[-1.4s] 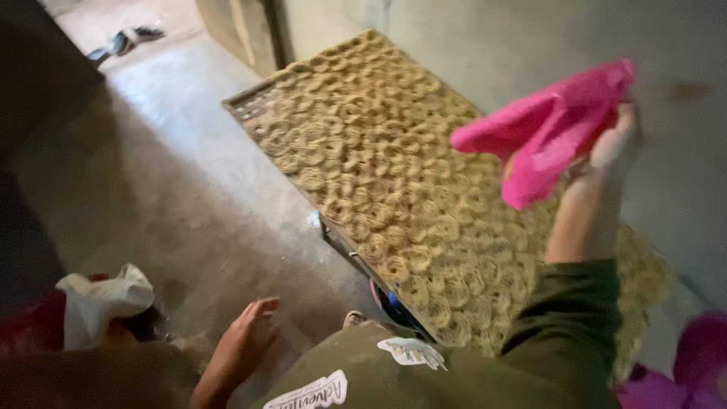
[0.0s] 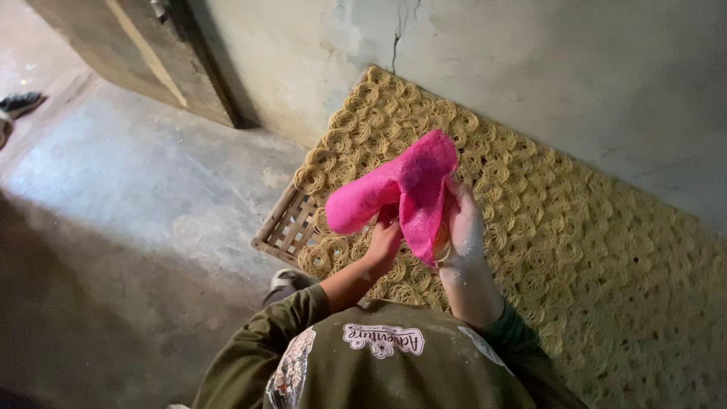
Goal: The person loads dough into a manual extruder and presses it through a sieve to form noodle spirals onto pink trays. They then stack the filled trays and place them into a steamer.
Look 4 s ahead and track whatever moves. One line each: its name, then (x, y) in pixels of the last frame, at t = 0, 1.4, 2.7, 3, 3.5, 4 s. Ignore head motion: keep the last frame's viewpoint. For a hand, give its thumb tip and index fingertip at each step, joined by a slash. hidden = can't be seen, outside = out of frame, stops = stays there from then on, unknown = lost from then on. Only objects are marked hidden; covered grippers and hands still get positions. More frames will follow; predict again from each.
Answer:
round pink mesh sheet with noodle spirals: (403, 193) (386, 249) (390, 252) (414, 221) stops
yellow noodle spiral: hidden (293, 244) (314, 280) (314, 280) (314, 280) hidden
yellow noodle spiral: hidden hidden (357, 276) (357, 276) (373, 281) (310, 260)
left hand: (403, 213)/(405, 198) (273, 226)/(281, 227) (360, 200)/(364, 202) (373, 167)/(376, 171) (335, 246)/(339, 236) (269, 240)/(272, 230)
right hand: (454, 177)/(435, 171) (302, 242)/(299, 238) (442, 269)/(449, 270) (469, 270)/(475, 272) (385, 273)/(383, 265) (323, 267)/(321, 262)

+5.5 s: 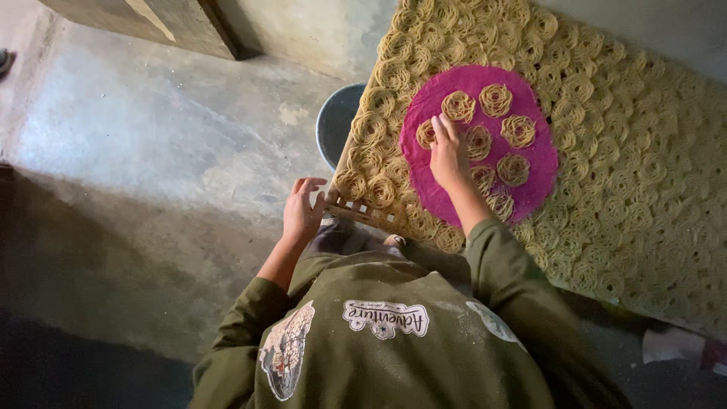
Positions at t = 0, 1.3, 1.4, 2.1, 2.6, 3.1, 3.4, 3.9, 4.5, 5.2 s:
round pink mesh sheet with noodle spirals: (479, 144) (479, 144) (479, 144) (479, 144) (467, 156) (465, 170) (580, 277) outside outside outside
yellow noodle spiral: (429, 134) (352, 206) (352, 206) (352, 206) hidden hidden hidden hidden hidden hidden
yellow noodle spiral: (482, 178) (482, 178) (461, 182) (340, 205) hidden hidden hidden hidden hidden hidden
left hand: (322, 194)/(324, 182) (329, 184)/(326, 176) (326, 181)/(322, 171) (285, 193)/(282, 186) (321, 180)/(324, 170) (428, 189)/(422, 179) (553, 248)/(569, 254) outside outside outside
right hand: (431, 140)/(430, 116) (475, 177)/(478, 172) (472, 180)/(472, 176) (337, 214)/(328, 207) (534, 185)/(551, 179) (572, 191)/(576, 183) (723, 313)/(716, 287) outside outside outside

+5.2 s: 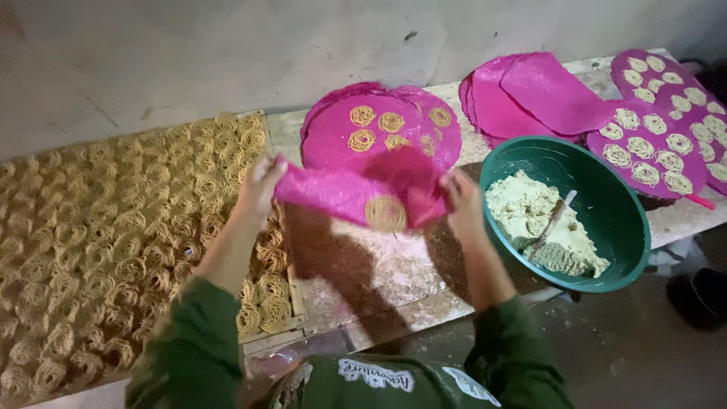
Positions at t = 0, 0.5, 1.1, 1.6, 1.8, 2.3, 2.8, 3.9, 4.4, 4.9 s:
round pink mesh sheet with noodle spirals: (363, 193) (395, 105) (364, 150) stops
green basin of dough: (563, 214) (563, 214) (563, 214) (563, 214) (563, 214) (563, 214) (537, 218) hidden (575, 201) (590, 196)
yellow noodle spiral: hidden (323, 243) (314, 239) (323, 196) (306, 133) (324, 157) stops
left hand: (283, 162)/(290, 162) (325, 166)/(338, 174) (315, 246)/(303, 230) (329, 200)/(320, 190) (324, 138)/(315, 125) (448, 185)/(435, 174) (448, 209)/(433, 190) unknown
right hand: (446, 175)/(440, 181) outside (359, 232)/(356, 230) (457, 315)/(455, 313) (464, 306)/(463, 306) (507, 295)/(504, 291) outside/(627, 403) outside outside/(719, 246) (688, 200)/(672, 196)

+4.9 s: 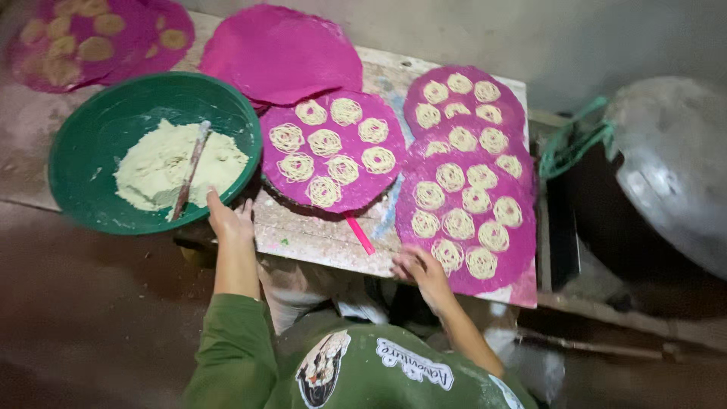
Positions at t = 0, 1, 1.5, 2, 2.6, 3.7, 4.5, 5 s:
empty round pink mesh sheet: (293, 55) (293, 55) (315, 70) (355, 165) (336, 142) stops
green basin of dough: (156, 153) (133, 162) (171, 179) (152, 184) (142, 176) (113, 140) stops
wooden hand noodle extruder: hidden hidden hidden hidden (250, 115) (172, 7) (151, 201) (141, 144)
left hand: (208, 185)/(215, 188) (137, 232)/(147, 220) (60, 239)/(41, 237) (66, 239)/(8, 232) (72, 231)/(27, 205) (37, 186)/outside (148, 225)/(155, 204) (161, 206)/(174, 196)
right hand: (405, 259)/(400, 249) (318, 111)/(314, 99) (367, 61)/(360, 65) (389, 225)/(375, 213) (265, 128)/(260, 122) (208, 33)/(200, 31) (175, 186)/(194, 182) (165, 88)/(125, 58)

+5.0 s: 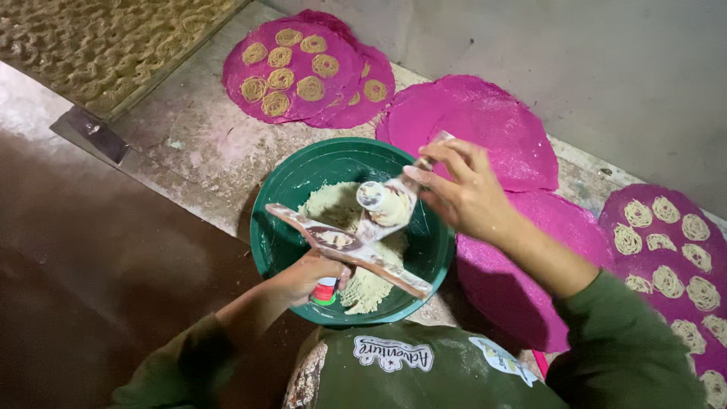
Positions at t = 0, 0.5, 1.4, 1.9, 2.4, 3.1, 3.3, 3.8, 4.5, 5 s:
wooden hand noodle extruder: (361, 225) (363, 213) (335, 230) (279, 217) (267, 217) (265, 216) (262, 215) (343, 234) (291, 213) (307, 216)
wooden dough stick: (354, 251) (354, 251) (354, 251) (354, 251) (354, 247) (356, 262) (378, 279) (389, 236) (400, 268) (409, 266)
left hand: (342, 274)/(352, 263) (367, 255)/(372, 252) (347, 255)/(317, 200) (301, 240)/(251, 200) (294, 236)/(262, 206) (291, 235)/(268, 210) (290, 233)/(271, 210) (354, 244)/(344, 215) (310, 226)/(286, 195) (321, 229)/(299, 196)
right hand: (426, 195)/(414, 170) (382, 205)/(385, 193) (362, 203)/(357, 175) (389, 226)/(373, 214) (364, 249)/(357, 233) (356, 260)/(354, 253) (383, 287)/(379, 281) (395, 244)/(389, 239) (397, 278)/(395, 272) (417, 272)/(394, 271)

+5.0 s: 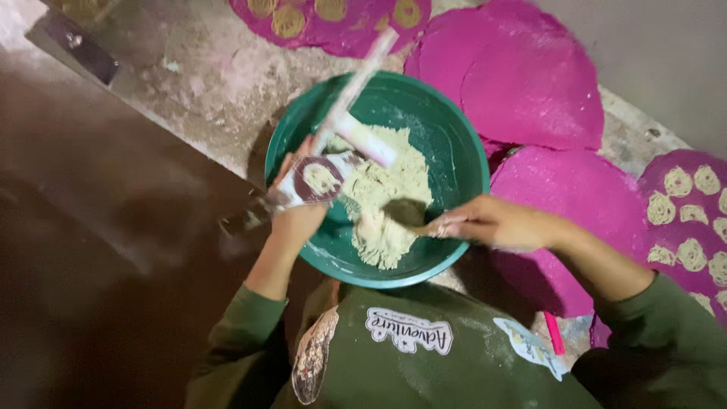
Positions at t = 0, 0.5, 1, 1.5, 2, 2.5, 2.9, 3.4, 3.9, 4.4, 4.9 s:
wooden hand noodle extruder: (324, 161) (369, 195) (364, 177) (350, 177) (317, 150) (326, 123) (328, 110) (519, 314) (641, 333) (627, 348) outside
wooden dough stick: (445, 229) (438, 194) (433, 184) (453, 173) (388, 164) (390, 181) (414, 244) stops
left hand: (338, 177)/(315, 137) (372, 218)/(368, 181) (374, 213)/(371, 178) (364, 198)/(361, 147) (336, 169)/(313, 121) (339, 157)/(313, 108) (330, 160)/(331, 137) (487, 325)/(505, 288) (617, 362)/(638, 306) (570, 248)/(579, 228) (473, 250)/(479, 212)
right hand: (446, 233)/(419, 230) (410, 210)/(410, 200) (402, 203)/(392, 188) (432, 194)/(419, 181) (411, 189)/(384, 152) (394, 186)/(382, 174) (404, 181)/(419, 124) (588, 364)/(597, 321) outside/(614, 358) outside/(609, 388) outside/(677, 373)

